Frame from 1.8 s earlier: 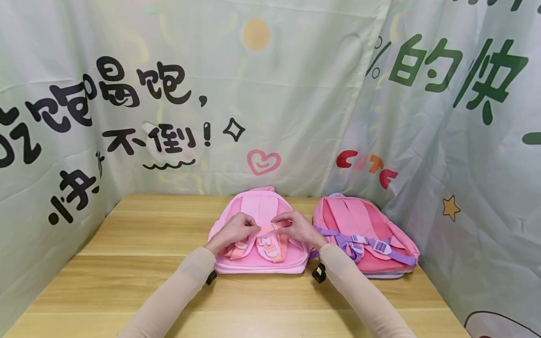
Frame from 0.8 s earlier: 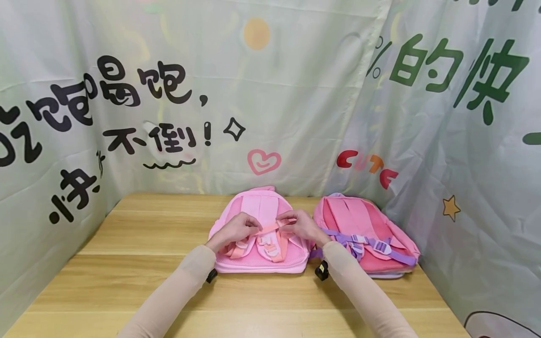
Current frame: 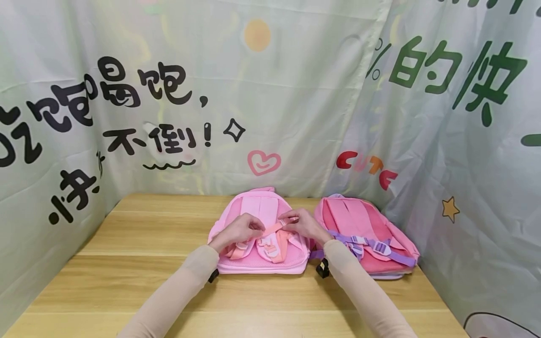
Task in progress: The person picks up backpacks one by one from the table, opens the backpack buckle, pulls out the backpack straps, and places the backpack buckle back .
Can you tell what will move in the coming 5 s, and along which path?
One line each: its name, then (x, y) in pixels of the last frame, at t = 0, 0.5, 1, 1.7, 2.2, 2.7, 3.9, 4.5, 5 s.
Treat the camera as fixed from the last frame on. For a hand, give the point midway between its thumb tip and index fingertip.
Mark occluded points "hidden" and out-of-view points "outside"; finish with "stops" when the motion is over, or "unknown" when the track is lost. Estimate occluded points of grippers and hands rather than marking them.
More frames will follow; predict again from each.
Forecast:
light pink backpack with coral straps: (260, 234) (260, 234) (260, 234) (259, 233) (259, 233) (259, 233) (257, 233) (243, 234) (233, 234)
left hand: (268, 234) (267, 236) (269, 236) (265, 224) (254, 220) (239, 228) (228, 239) (212, 239) (200, 241)
right hand: (285, 225) (287, 227) (288, 228) (290, 221) (294, 227) (301, 238) (301, 240) (288, 242) (278, 242)

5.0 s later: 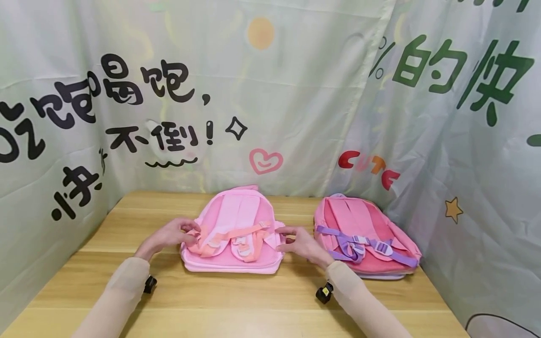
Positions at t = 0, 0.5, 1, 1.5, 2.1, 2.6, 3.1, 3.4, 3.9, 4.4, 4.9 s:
light pink backpack with coral straps: (234, 232) (223, 232) (212, 231) (202, 232) (185, 232) (173, 232) (162, 232) (154, 231) (146, 229) stops
left hand: (201, 239) (190, 239) (178, 239) (168, 239) (150, 238) (137, 236) (123, 235) (115, 233) (109, 229) (133, 215) (176, 212)
right hand: (279, 241) (270, 241) (259, 242) (246, 241) (229, 241) (218, 241) (206, 241) (198, 241) (189, 239) (195, 235) (217, 231)

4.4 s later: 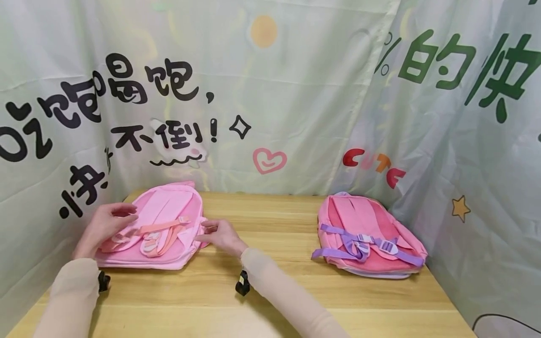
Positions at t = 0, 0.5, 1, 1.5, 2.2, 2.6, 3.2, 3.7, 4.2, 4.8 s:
dark pink backpack with purple straps: (369, 236) (369, 236) (369, 236) (369, 236) (369, 236) (369, 236) (369, 236) (368, 236) (361, 237) (348, 237)
left hand: (139, 214) (181, 211) (221, 211) (248, 215) (281, 222) (299, 229) (326, 243) (336, 247) (330, 247) (312, 247)
right hand: (200, 233) (222, 229) (261, 228) (291, 219) (333, 213) (361, 218) (396, 232) (405, 234) (402, 237) (389, 239)

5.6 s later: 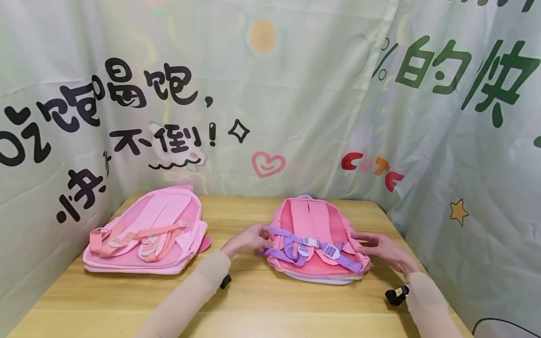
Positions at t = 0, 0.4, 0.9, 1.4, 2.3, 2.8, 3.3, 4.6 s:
dark pink backpack with purple straps: (316, 239) (297, 239) (282, 238) (272, 237) (264, 237) stops
left hand: (278, 246) (259, 244) (244, 242) (233, 241) (223, 244) (224, 239) (232, 218) (263, 242)
right hand: (359, 243) (341, 242) (327, 241) (316, 240) (308, 241) (309, 239) (304, 230) (270, 239)

